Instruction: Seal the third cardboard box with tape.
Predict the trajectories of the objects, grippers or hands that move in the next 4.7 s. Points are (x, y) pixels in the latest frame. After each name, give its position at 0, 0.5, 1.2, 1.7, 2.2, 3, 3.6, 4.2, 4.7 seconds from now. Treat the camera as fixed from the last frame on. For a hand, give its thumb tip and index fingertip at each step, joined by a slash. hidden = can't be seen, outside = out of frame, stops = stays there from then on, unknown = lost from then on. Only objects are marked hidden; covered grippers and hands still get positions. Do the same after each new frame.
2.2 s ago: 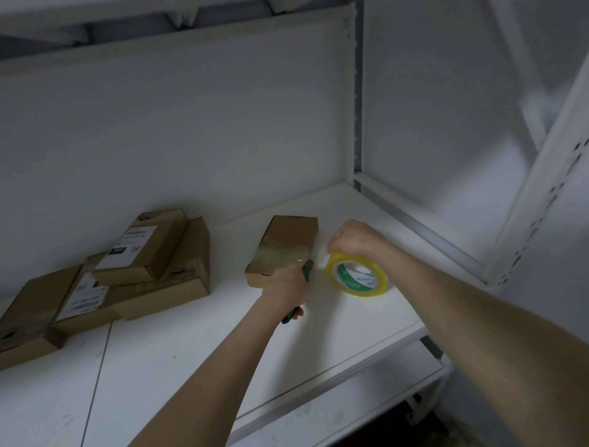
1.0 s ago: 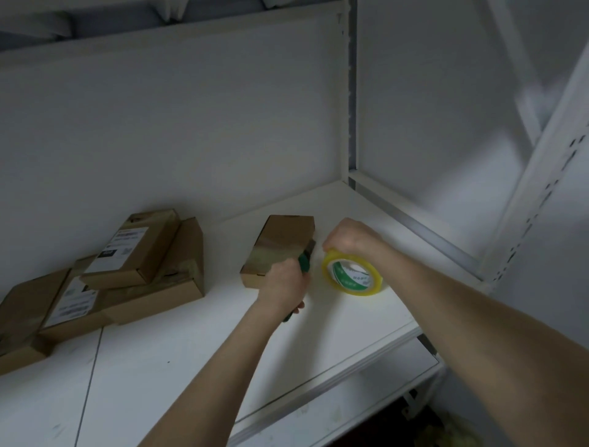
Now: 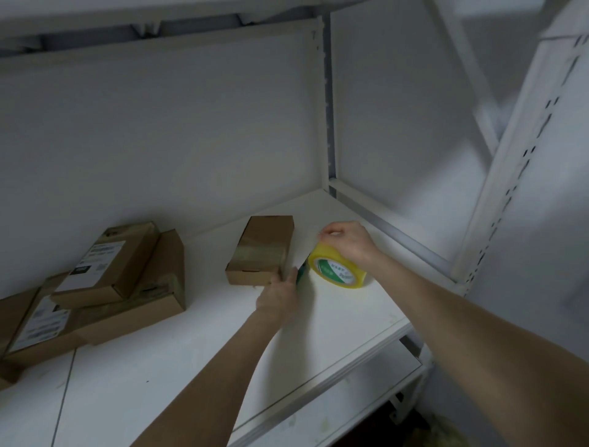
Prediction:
small cardboard box with label: (262, 249) (262, 249) (262, 249) (262, 249) (262, 249) (262, 249) (262, 249) (262, 249) (247, 236)
yellow tape roll: (337, 266) (339, 260) (358, 260) (351, 264) (362, 267) (352, 244) (379, 249) (388, 256) (383, 258)
green utility knife: (297, 280) (294, 290) (294, 290) (294, 290) (294, 290) (294, 290) (308, 269) (328, 276) (328, 276)
left hand: (289, 290)/(292, 271) (309, 221)/(315, 231) (323, 222)/(328, 224) (327, 240)/(326, 228) (317, 224)/(313, 222) (332, 229)/(335, 229) (298, 281)/(301, 270) (309, 255)/(309, 245) (241, 260)/(243, 255)
right hand: (316, 235)/(317, 237) (317, 231)/(316, 231) (335, 232)/(336, 233) (331, 239)/(326, 226) (345, 234)/(342, 234) (342, 246)/(342, 220) (363, 259)/(357, 241) (353, 244)/(352, 230) (266, 259)/(290, 243)

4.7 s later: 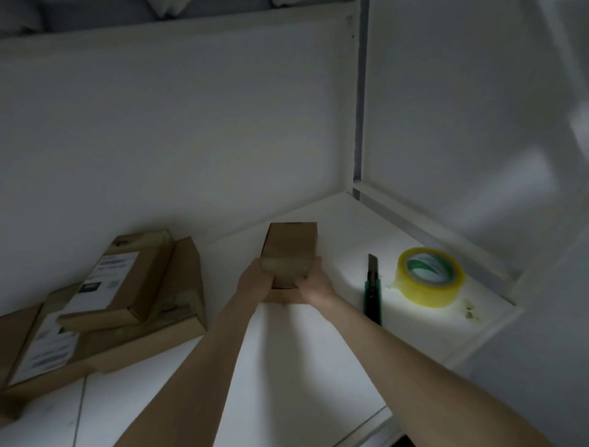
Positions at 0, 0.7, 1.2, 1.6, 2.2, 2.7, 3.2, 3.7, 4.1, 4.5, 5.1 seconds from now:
small cardboard box with label: (289, 258) (287, 319) (284, 283) (287, 305) (294, 314) (288, 303) (290, 312) stops
left hand: (267, 275)/(267, 269) (258, 326)/(266, 318) (281, 286)/(274, 267) (280, 312)/(260, 302) (256, 322)/(270, 312) (268, 320)/(265, 307) (248, 318)/(243, 311) (234, 318)/(227, 303) (228, 325)/(221, 309) (224, 329)/(218, 312) (271, 316)/(260, 304)
right hand: (295, 275)/(319, 255) (325, 302)/(318, 318) (285, 266)/(265, 287) (306, 297)/(301, 301) (318, 308)/(313, 307) (314, 307)/(307, 296) (320, 267)/(327, 259) (272, 304)/(280, 272) (244, 319)/(257, 280) (260, 303)/(268, 271) (316, 288)/(319, 309)

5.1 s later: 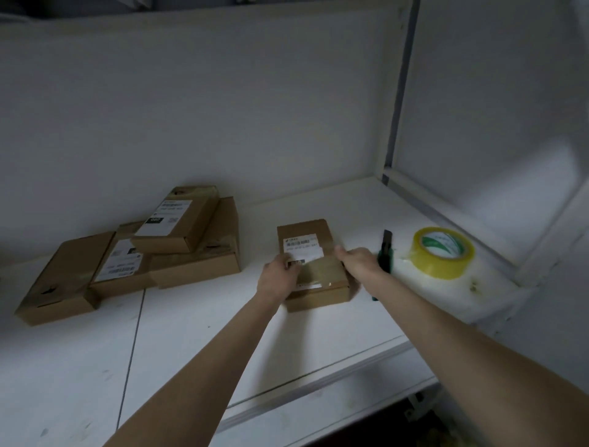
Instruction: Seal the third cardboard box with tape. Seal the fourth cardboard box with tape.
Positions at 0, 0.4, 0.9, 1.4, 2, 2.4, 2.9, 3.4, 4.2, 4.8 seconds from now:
small cardboard box with label: (313, 264) (314, 245) (325, 239) (327, 251) (327, 253) (327, 253) (326, 252) (244, 234) outside outside
left hand: (297, 260)/(289, 252) (303, 220)/(326, 238) (301, 236)/(316, 243) (309, 226)/(316, 241) (283, 239)/(287, 245) (287, 242)/(288, 243) (277, 241)/(278, 241) (222, 234)/(224, 238) outside outside
right hand: (338, 246)/(338, 264) (323, 225)/(312, 223) (343, 226)/(344, 236) (327, 198)/(334, 211) (300, 218)/(318, 198) (297, 220)/(318, 199) (303, 223)/(325, 197) (264, 210)/(257, 219) outside outside

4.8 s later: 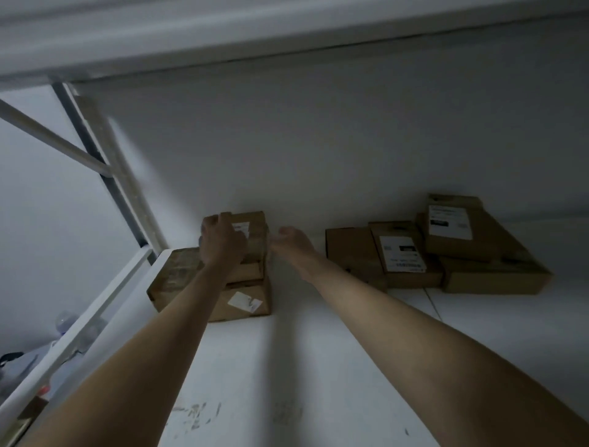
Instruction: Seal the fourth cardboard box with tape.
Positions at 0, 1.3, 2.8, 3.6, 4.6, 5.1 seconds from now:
small cardboard box with label and torn hole: (458, 228) (466, 220) outside outside stops
left hand: (234, 233)/(227, 217) (466, 218)/(446, 223) outside outside outside outside
right hand: (267, 244)/(268, 240) outside/(579, 261) outside outside outside outside

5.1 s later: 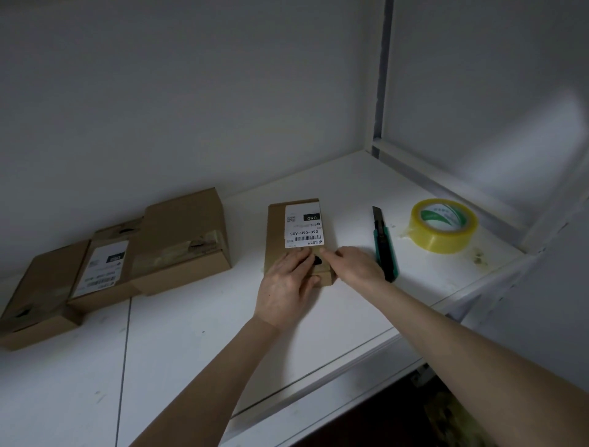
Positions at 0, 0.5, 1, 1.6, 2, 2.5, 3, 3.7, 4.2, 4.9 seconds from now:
small cardboard box with label and torn hole: (298, 241) (297, 242) (297, 243) (297, 243) (297, 241) (297, 240) (272, 225) stops
yellow tape roll: (443, 225) (443, 225) (443, 225) (443, 225) (443, 225) (443, 225) (437, 222) (433, 187) (367, 211) (350, 232)
green utility knife: (385, 246) (385, 246) (385, 246) (385, 246) (385, 246) (385, 246) (385, 246) (414, 237) (433, 252) (433, 252)
left hand: (314, 275)/(309, 258) (313, 275)/(312, 262) (304, 276)/(314, 264) (306, 279)/(310, 262) (307, 278)/(306, 255) (314, 267)/(318, 238) (320, 237)/(319, 216) (428, 252)/(395, 214) (333, 201)/(334, 206) (314, 212)/(316, 219)
right hand: (322, 247)/(332, 267) (318, 251)/(332, 270) (320, 249)/(330, 268) (325, 244)/(331, 263) (333, 233)/(335, 258) (349, 230)/(350, 251) (422, 224)/(429, 203) (415, 192)/(419, 189) (345, 203)/(359, 210) (343, 210)/(355, 218)

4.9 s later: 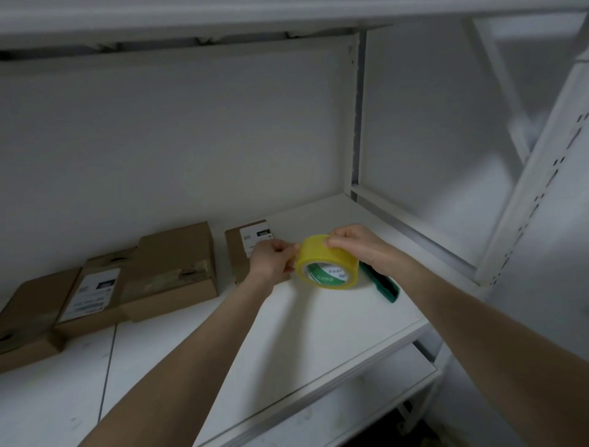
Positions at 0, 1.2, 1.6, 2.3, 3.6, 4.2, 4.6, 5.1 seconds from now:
yellow tape roll: (327, 262) (373, 253) (351, 262) (347, 267) stops
green utility knife: (377, 279) (377, 279) (377, 279) (377, 279) (350, 321) (346, 321) (347, 333) (348, 326)
left hand: (296, 244)/(298, 250) (274, 217)/(276, 230) (255, 225)/(258, 237) (264, 282)/(260, 285) (261, 292)/(262, 295) (263, 291)/(264, 295) (266, 286)/(269, 292) (277, 283)/(282, 289)
right hand: (320, 242)/(330, 249) (343, 237)/(368, 244) (334, 248)/(347, 258) (335, 265)/(335, 269) (341, 304)/(343, 289) (346, 307)/(349, 295) (337, 303)/(329, 280) (337, 297)/(335, 289)

